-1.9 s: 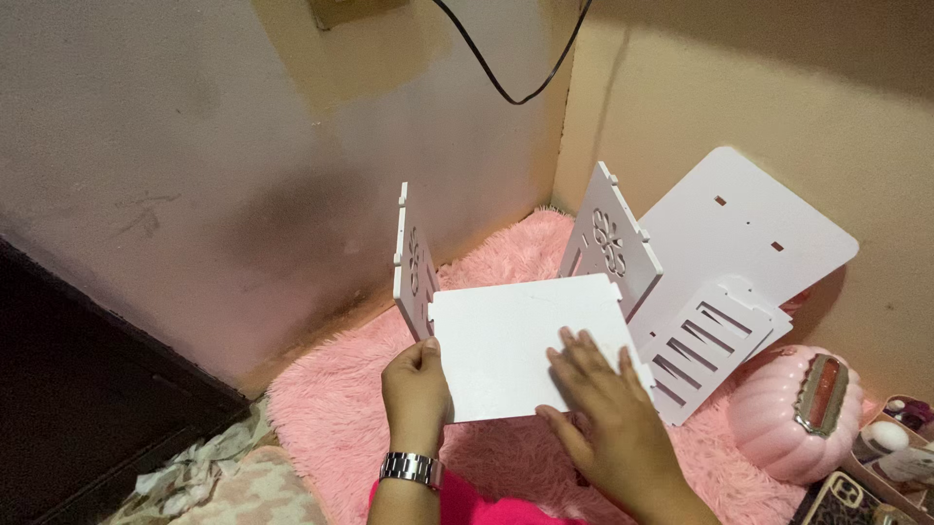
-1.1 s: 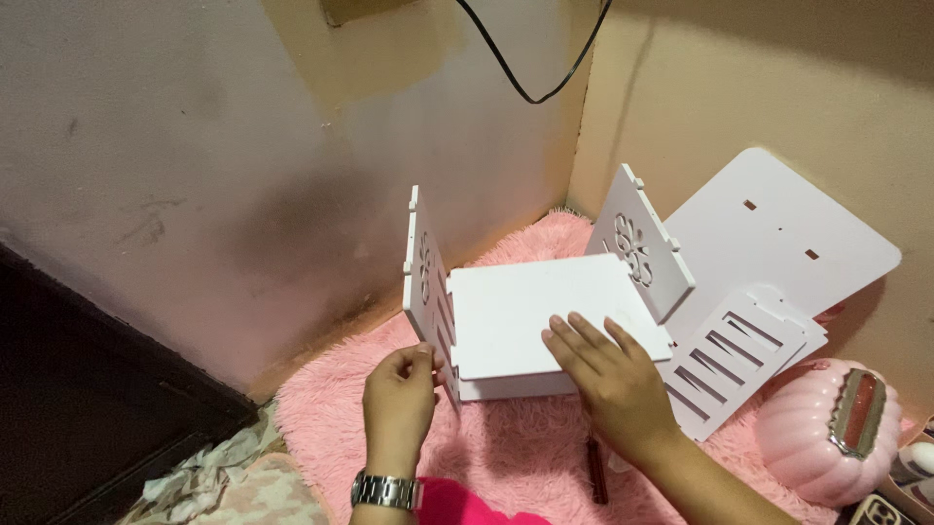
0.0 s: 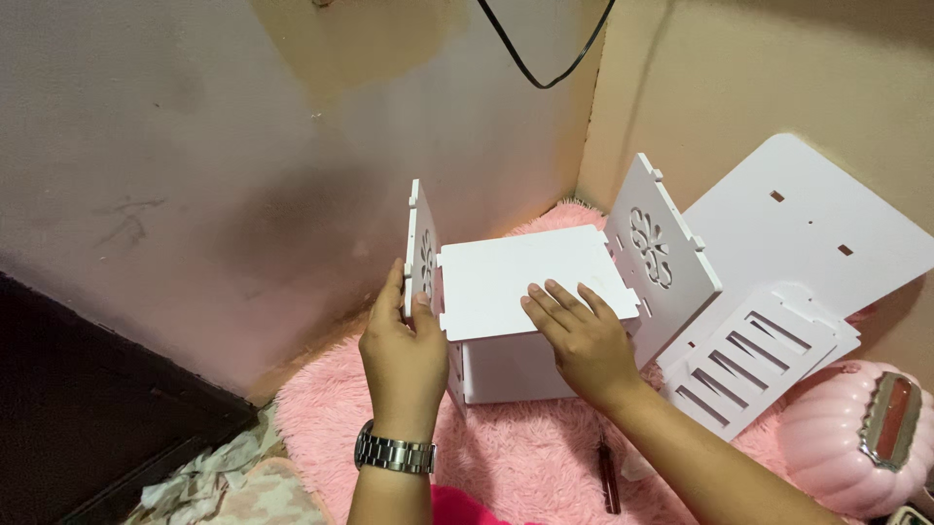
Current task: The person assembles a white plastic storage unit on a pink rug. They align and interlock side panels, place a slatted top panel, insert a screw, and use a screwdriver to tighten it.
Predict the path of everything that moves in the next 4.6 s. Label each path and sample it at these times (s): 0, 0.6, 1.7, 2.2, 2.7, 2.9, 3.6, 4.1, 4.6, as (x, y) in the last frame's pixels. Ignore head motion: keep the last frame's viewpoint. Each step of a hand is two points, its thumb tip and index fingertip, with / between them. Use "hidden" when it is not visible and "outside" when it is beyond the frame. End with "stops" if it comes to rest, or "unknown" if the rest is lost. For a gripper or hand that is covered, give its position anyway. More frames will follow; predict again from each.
white side panel with floral cutout: (423, 271) (423, 267) (420, 267) (423, 264) (427, 268) (430, 271) (441, 269) (447, 269) (431, 296)
white side panel with floral cutout: (654, 267) (654, 267) (654, 267) (654, 267) (654, 267) (654, 267) (643, 268) (642, 266) (634, 265)
left hand: (422, 291)/(397, 258) (422, 293)/(404, 256) (422, 301)/(404, 270) (428, 292)/(407, 261) (432, 297)/(402, 263) (438, 301)/(401, 266) (452, 304)/(422, 270) (468, 316)/(423, 285) (584, 369)/(570, 343)
right hand: (560, 325)/(529, 300) (549, 318)/(520, 292) (544, 316)/(516, 291) (546, 324)/(516, 294) (551, 329)/(523, 302) (554, 340)/(531, 311) (667, 304)/(669, 297) (653, 308)/(647, 340) (642, 307)/(636, 335)

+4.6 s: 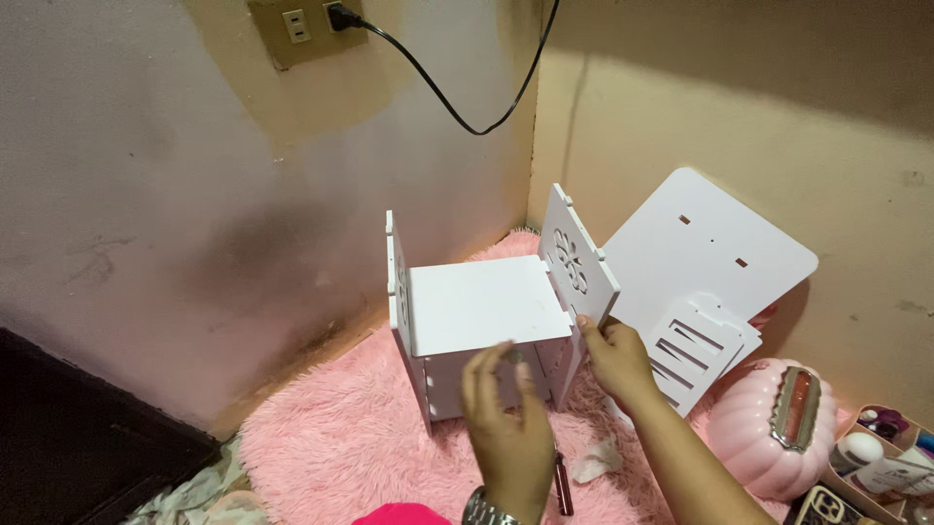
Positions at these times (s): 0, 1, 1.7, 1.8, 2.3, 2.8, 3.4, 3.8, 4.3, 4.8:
white side panel with floral cutout: (574, 283) (572, 281) (561, 278) stops
left hand: (523, 369)/(513, 349) (533, 350)/(538, 312) (514, 346)/(530, 310) (510, 348)/(527, 310) (512, 347)/(528, 310) (513, 348)/(527, 311) (514, 346)/(527, 310) (515, 345)/(528, 309) stops
right hand: (581, 319)/(580, 345) (577, 326)/(590, 350) (574, 330)/(584, 326) (569, 326)/(577, 309) (568, 329)/(575, 311) (568, 327)/(576, 327) (569, 326)/(574, 329) (568, 325)/(576, 325) (562, 326)/(568, 325) (559, 327)/(569, 310)

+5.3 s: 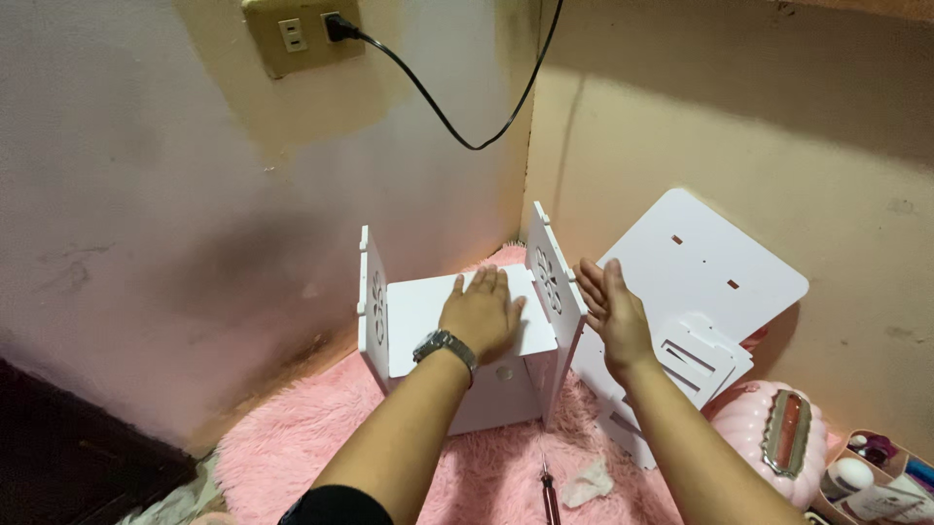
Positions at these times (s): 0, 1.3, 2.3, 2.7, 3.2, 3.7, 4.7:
left hand: (520, 298)/(500, 267) (521, 287)/(507, 258) (522, 382)/(510, 286) (505, 349)/(513, 287) stops
right hand: (618, 266)/(586, 266) (552, 235)/(538, 250) (550, 237)/(534, 253) (551, 239)/(533, 256) (548, 237)/(530, 255) (548, 237)/(531, 255) (541, 238)/(528, 253)

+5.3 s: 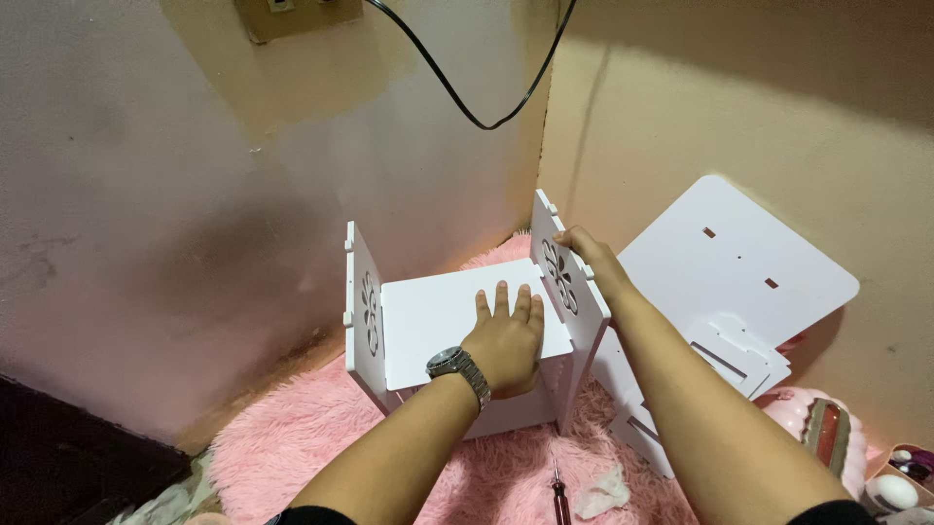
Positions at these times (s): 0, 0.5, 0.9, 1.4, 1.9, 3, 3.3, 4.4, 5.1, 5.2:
white plain shelf panel: (466, 321) (468, 319) (491, 333) (496, 333) (471, 320) stops
left hand: (524, 357)/(532, 294) (557, 359)/(529, 292) (520, 268)/(513, 260) (526, 276)/(511, 262) (531, 288)/(514, 256) (522, 378)/(542, 325) (529, 373)/(540, 323) (400, 403)/(339, 368) (392, 393)/(365, 362) (393, 391)/(367, 356)
right hand: (565, 235)/(547, 249) (572, 234)/(556, 248) (553, 249)/(555, 256) (556, 245)/(549, 255) (551, 250)/(549, 258) (586, 350)/(571, 342) (583, 362)/(584, 333) (562, 378)/(569, 372) (580, 352)/(583, 374) (583, 352)/(582, 358)

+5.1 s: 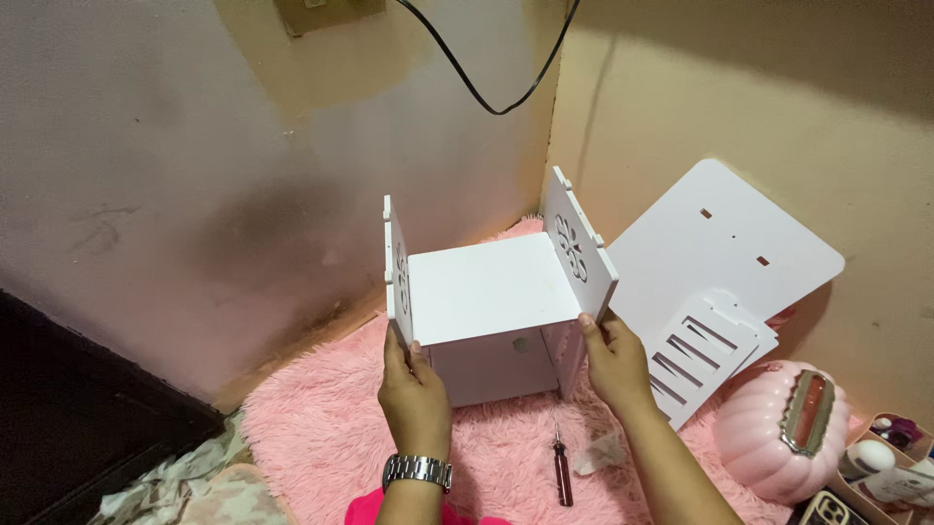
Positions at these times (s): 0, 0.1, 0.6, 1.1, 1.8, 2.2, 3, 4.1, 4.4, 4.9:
white plain shelf panel: (487, 287) (487, 287) (494, 279) (462, 282) (432, 357) (406, 397) hidden hidden hidden hidden
white side panel with floral cutout: (400, 290) (399, 288) (399, 292) (386, 332) (411, 375) (423, 416) (487, 428) stops
white side panel with floral cutout: (576, 267) (576, 265) (578, 245) (512, 210) (496, 276) (456, 306) (451, 320) (440, 328) (450, 327) (480, 331)
left hand: (416, 348)/(391, 322) (417, 346)/(393, 317) (417, 349)/(418, 342) (397, 374)/(397, 367) (397, 416)/(396, 405) (370, 429)/(396, 422) (404, 394)/(395, 363) (435, 393)/(449, 343) (445, 398)/(459, 342) (465, 401)/(490, 348)
right hand: (584, 317)/(586, 338) (586, 316)/(586, 323) (590, 296)/(591, 280) (550, 278)/(543, 235) (474, 338)/(463, 286) (430, 403)/(413, 334) (427, 405)/(414, 355) (561, 364)/(558, 352) (568, 369)/(564, 361) (593, 381)/(595, 369)

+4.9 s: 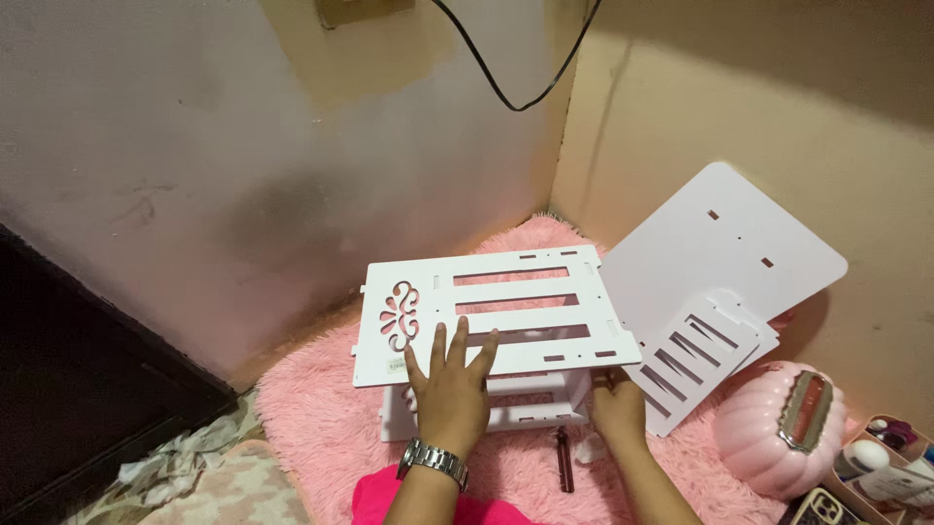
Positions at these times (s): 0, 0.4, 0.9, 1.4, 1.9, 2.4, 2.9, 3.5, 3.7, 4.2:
left hand: (473, 379)/(498, 330) (468, 378)/(475, 319) (461, 380)/(459, 319) (459, 386)/(456, 322) (451, 293)/(435, 266) (455, 294)/(441, 266) (452, 297)/(440, 266) (444, 356)/(424, 317) (454, 401)/(434, 363) (480, 413)/(470, 373)
right hand: (597, 369)/(599, 358) (597, 373)/(652, 313) (586, 371)/(574, 316) (585, 379)/(574, 316) (539, 294)/(566, 254) (533, 289)/(561, 254) (533, 291)/(560, 253) (639, 318)/(648, 301) (623, 365)/(645, 335) (620, 399)/(649, 347)

